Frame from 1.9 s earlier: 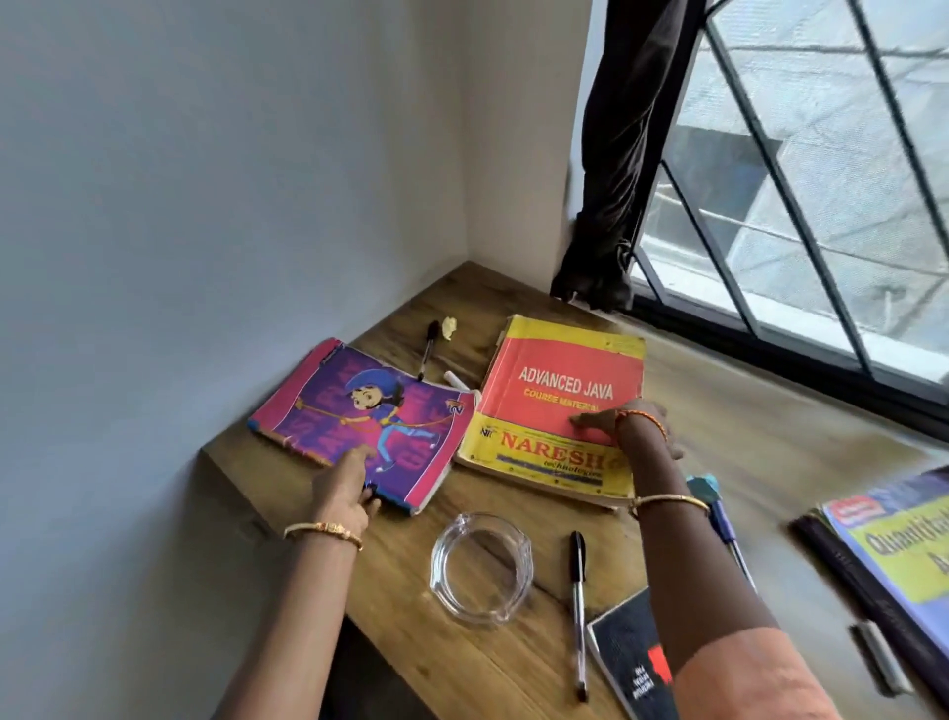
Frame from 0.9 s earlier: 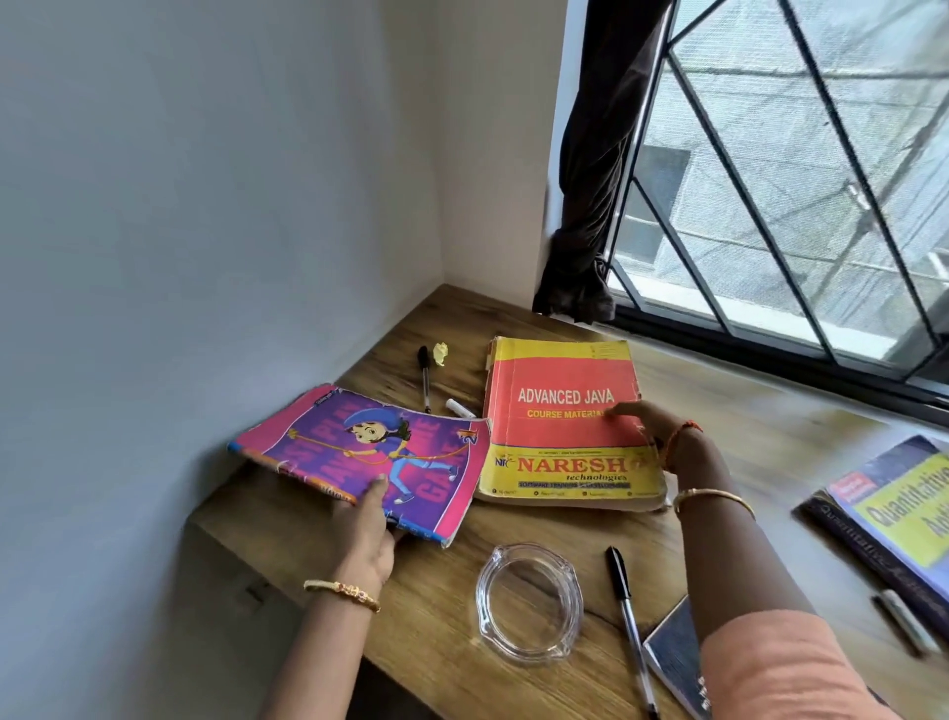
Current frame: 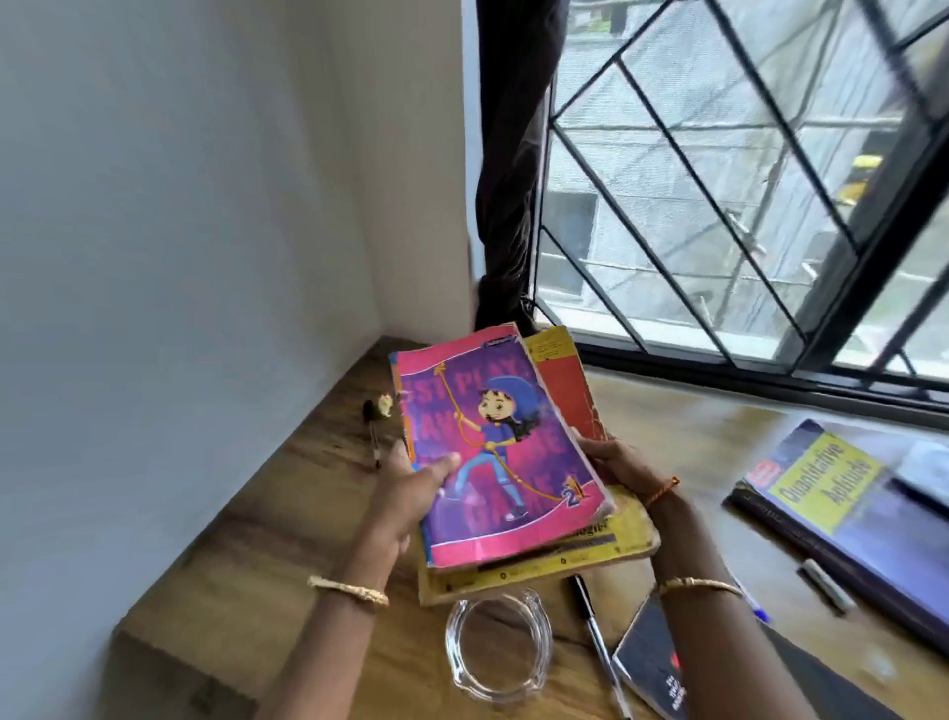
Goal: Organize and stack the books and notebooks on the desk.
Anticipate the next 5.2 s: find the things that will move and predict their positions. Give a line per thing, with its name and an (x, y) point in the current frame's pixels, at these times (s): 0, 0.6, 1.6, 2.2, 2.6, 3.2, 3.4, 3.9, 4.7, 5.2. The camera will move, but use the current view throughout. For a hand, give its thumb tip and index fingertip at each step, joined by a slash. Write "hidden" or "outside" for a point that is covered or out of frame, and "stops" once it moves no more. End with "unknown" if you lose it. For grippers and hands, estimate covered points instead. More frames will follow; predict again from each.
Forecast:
pink and purple cartoon notebook: (492, 442) (597, 504) outside outside outside outside outside hidden hidden hidden
red and yellow Advanced Java book: (571, 416) (693, 542) outside outside outside outside outside outside outside outside
left hand: (461, 449)/(447, 441) (568, 513)/(542, 451) outside outside outside outside outside outside outside outside
right hand: (562, 440)/(551, 438) (651, 491)/(642, 486) outside outside outside outside outside outside outside outside

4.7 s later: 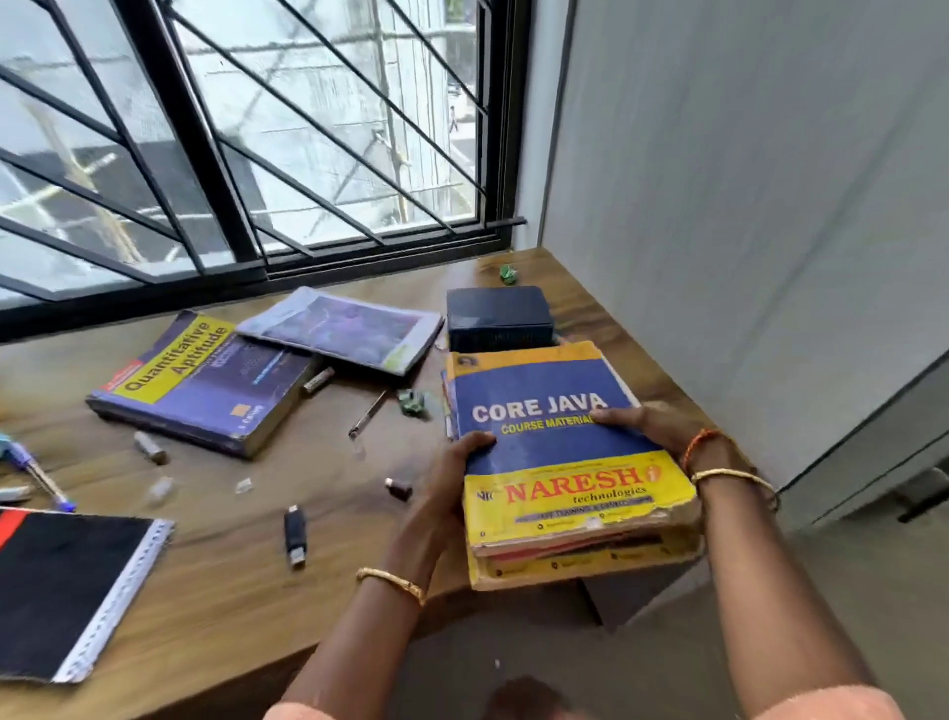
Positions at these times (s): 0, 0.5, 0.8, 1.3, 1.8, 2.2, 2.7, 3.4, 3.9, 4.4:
red and yellow Advanced Java book: (578, 564) (568, 538) (539, 545) stops
blue and yellow Core Java book: (560, 442) (545, 416) (531, 415) (487, 484) stops
white notebook with purple cover art: (344, 328) (344, 328) (344, 328) (344, 328) (338, 302) (356, 234) (504, 329) (539, 408) (554, 389) (554, 389)
purple Quantitative Aptitude book: (208, 379) (208, 379) (208, 379) (208, 379) (208, 379) (208, 379) (208, 379) (208, 379) (208, 379) (235, 383)
left hand: (504, 438)/(503, 439) (498, 404)/(456, 407) (491, 407)/(444, 395) (409, 399)/(400, 390) (320, 349)/(308, 297) (316, 167)/(321, 169) (434, 285)/(438, 292) (497, 405)/(468, 392) (278, 416)/(238, 418) (204, 386)/(204, 401)
right hand: (587, 417)/(588, 420) (578, 389)/(585, 383) (559, 371)/(591, 353) (435, 351)/(428, 345) (374, 313)/(362, 309) (365, 141)/(380, 113) (540, 318)/(536, 318) (567, 390)/(595, 370) (367, 337)/(363, 337) (255, 331)/(300, 338)

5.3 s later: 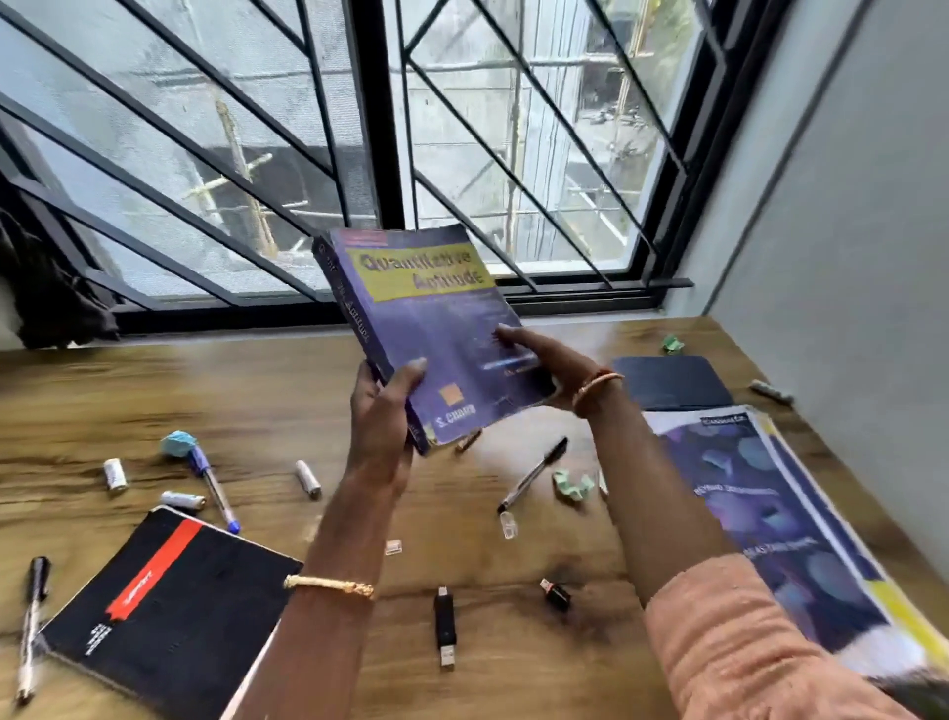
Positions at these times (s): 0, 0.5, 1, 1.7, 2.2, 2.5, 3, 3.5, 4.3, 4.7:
purple Quantitative Aptitude book: (437, 330) (769, 475) (777, 525) (778, 528) (746, 525) stops
thick dark blue hardcover book: (667, 383) (667, 383) (667, 383) (667, 383) (661, 380) (661, 384) (663, 338) (460, 547) (76, 700) (210, 642)
black spiral notepad with red stripe: (171, 616) (171, 616) (171, 616) (171, 616) (171, 616) (171, 616) (171, 616) (171, 616) (252, 582) (353, 601)
left hand: (420, 364)/(412, 345) (722, 518)/(709, 478) (730, 536)/(689, 545) (730, 522)/(692, 468) (632, 387)/(615, 400) (631, 352)/(618, 376) (671, 367)/(660, 315) (431, 538)/(435, 528) (34, 677)/(87, 667) (176, 611)/(215, 616)
right hand: (495, 337)/(487, 353) (826, 497)/(816, 495) (835, 535)/(826, 545) (731, 520)/(737, 501) (671, 378)/(712, 379) (667, 362)/(704, 380) (732, 277)/(673, 321) (470, 480)/(443, 474) (209, 633)/(263, 583) (342, 646)/(350, 609)

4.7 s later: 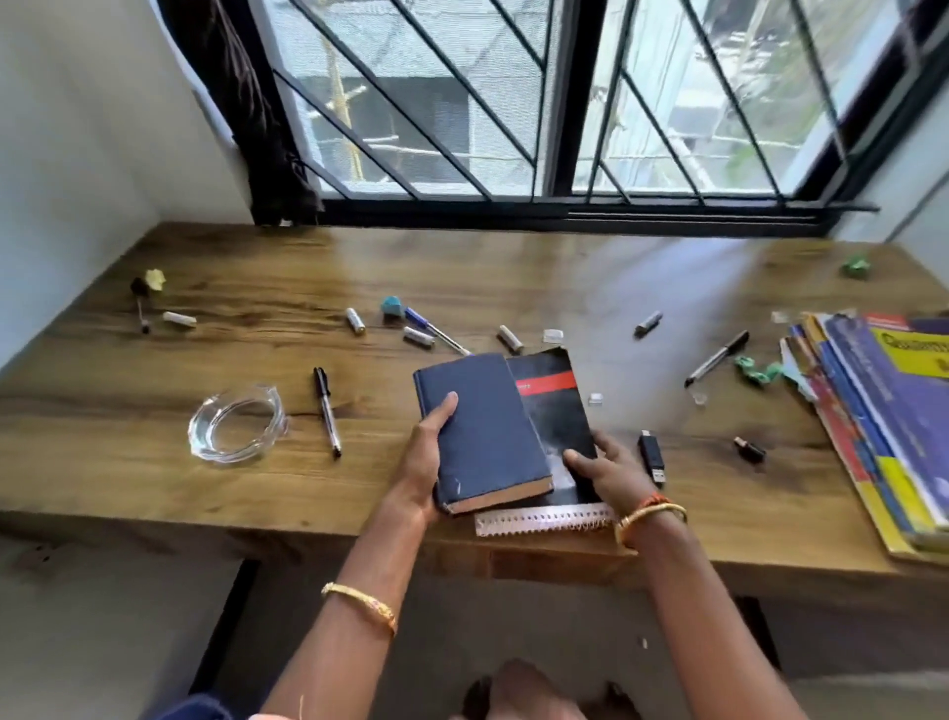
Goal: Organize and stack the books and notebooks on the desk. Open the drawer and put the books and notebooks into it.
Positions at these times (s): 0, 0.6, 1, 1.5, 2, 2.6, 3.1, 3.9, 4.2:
thick dark blue hardcover book: (482, 428) (560, 405) (563, 393) (563, 390) (561, 386) (564, 395) stops
black spiral notepad with red stripe: (552, 438) (587, 424) (600, 407) (601, 398) (606, 390) (614, 408) stops
wooden desk drawer: hidden (732, 577) (732, 577) (732, 577) (732, 577) (732, 577) (792, 566) (810, 628) (802, 634)
left hand: (464, 397)/(487, 408) (543, 368)/(535, 390) (546, 365)/(520, 380) (542, 392)/(515, 379) (528, 405)/(517, 404) (560, 474)/(526, 441) (577, 526)/(529, 492) (603, 681)/(546, 639) outside
right hand: (564, 458)/(563, 435) (621, 397)/(613, 419) (618, 386)/(622, 406) (627, 415)/(629, 391) (574, 416)/(590, 401) (761, 591)/(736, 575) (786, 585)/(736, 561) outside outside

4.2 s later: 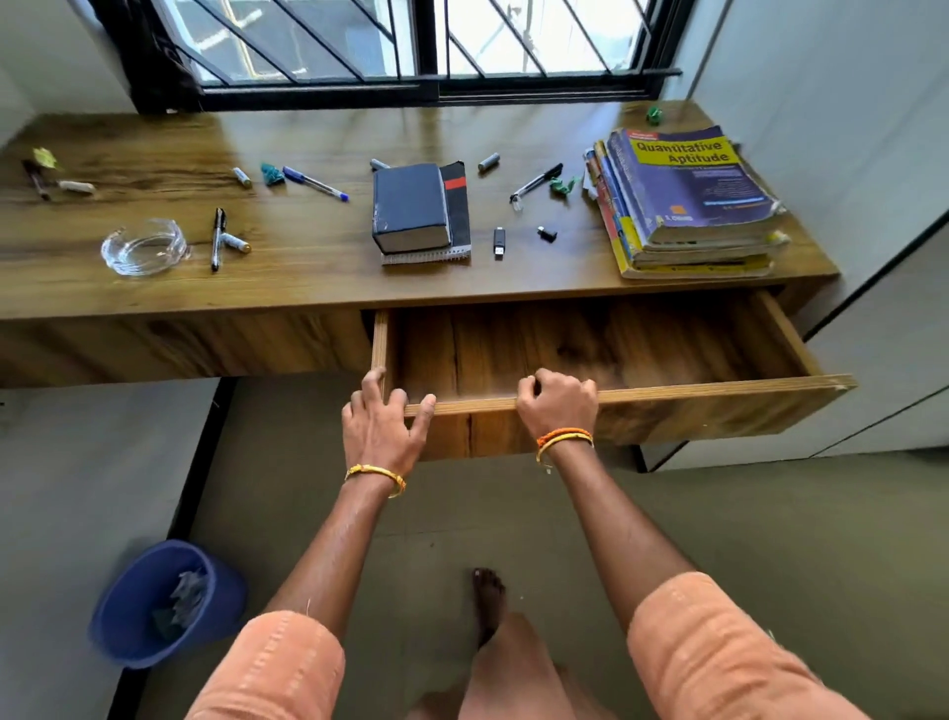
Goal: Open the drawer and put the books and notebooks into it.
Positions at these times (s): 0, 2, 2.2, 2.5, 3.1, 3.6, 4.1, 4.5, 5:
red and yellow Advanced Java book: (694, 272) (694, 272) (695, 269) (710, 263) (726, 399) (691, 514) (711, 483) (709, 492) (709, 493)
blue and yellow Core Java book: (624, 223) (624, 223) (628, 167) (652, 148) (669, 220) (638, 365) (676, 352) (694, 355) (708, 370)
purple Quantitative Aptitude book: (691, 178) (691, 178) (689, 187) (700, 183) (700, 271) (664, 401) (685, 392) (679, 401) (673, 410)
wooden desk drawer: (608, 379) (516, 460) stops
left hand: (429, 398)/(404, 414) (669, 170)/(624, 201) (684, 183)/(655, 197) (703, 174)/(650, 192) (700, 284)/(641, 280) (662, 408)/(640, 416) (698, 386)/(660, 401) (692, 409)/(657, 416) (668, 359)/(629, 390)
right hand: (533, 375)/(536, 394) (774, 181)/(753, 205) (738, 157)/(715, 207) (740, 170)/(726, 203) (787, 260)/(742, 270) (729, 391)/(704, 404) (738, 375)/(744, 387) (728, 379)/(775, 350) (622, 307)/(636, 315)

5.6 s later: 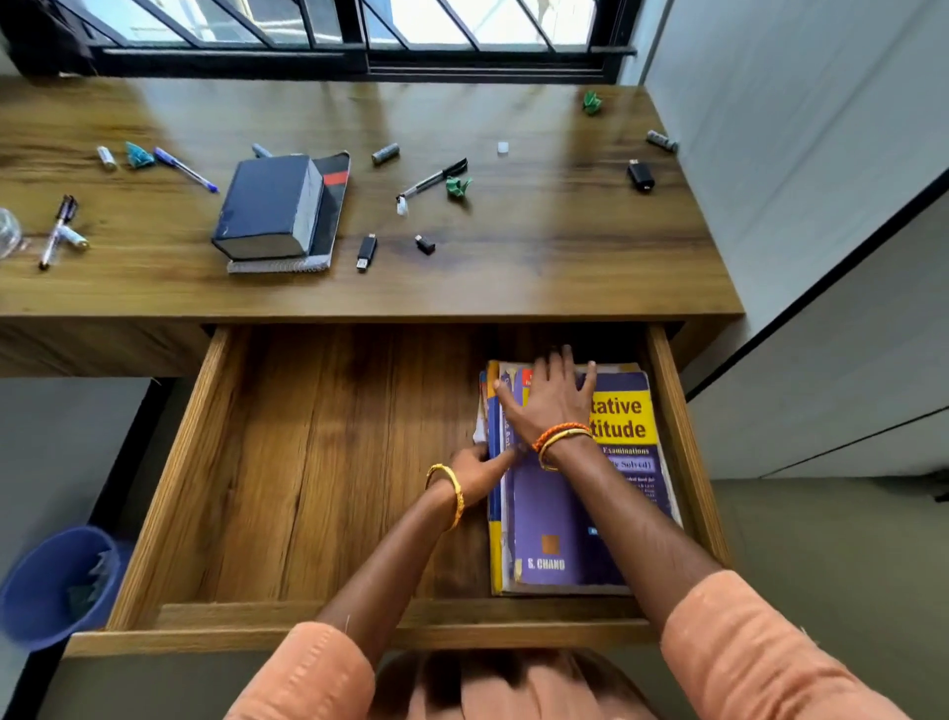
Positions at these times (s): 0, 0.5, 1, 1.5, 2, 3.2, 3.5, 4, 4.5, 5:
purple Quantitative Aptitude book: (586, 475) (616, 441) stops
thick dark blue hardcover book: (268, 203) (268, 203) (268, 203) (270, 201) (271, 202) (417, 502) (417, 498) (413, 511) (406, 516) (412, 519)
black spiral notepad with red stripe: (325, 215) (325, 215) (325, 215) (321, 208) (325, 188) (445, 433) (436, 426) (425, 427) (438, 431) (438, 431)
left hand: (521, 446)/(506, 463) (390, 428)/(379, 408) (227, 225)/(215, 242) (239, 160)/(235, 200) (252, 180)/(247, 218) (422, 503)/(396, 495) (405, 516)/(391, 484) (397, 520)/(384, 491) (399, 541)/(383, 520) (392, 562)/(377, 570)
right hand: (499, 380)/(543, 354) (440, 400)/(471, 362) (307, 173)/(311, 198) (302, 173)/(308, 203) (259, 187)/(330, 204) (430, 520)/(470, 481) (397, 495)/(458, 441) (373, 459)/(454, 415) (428, 485)/(461, 457) (409, 580)/(433, 582)

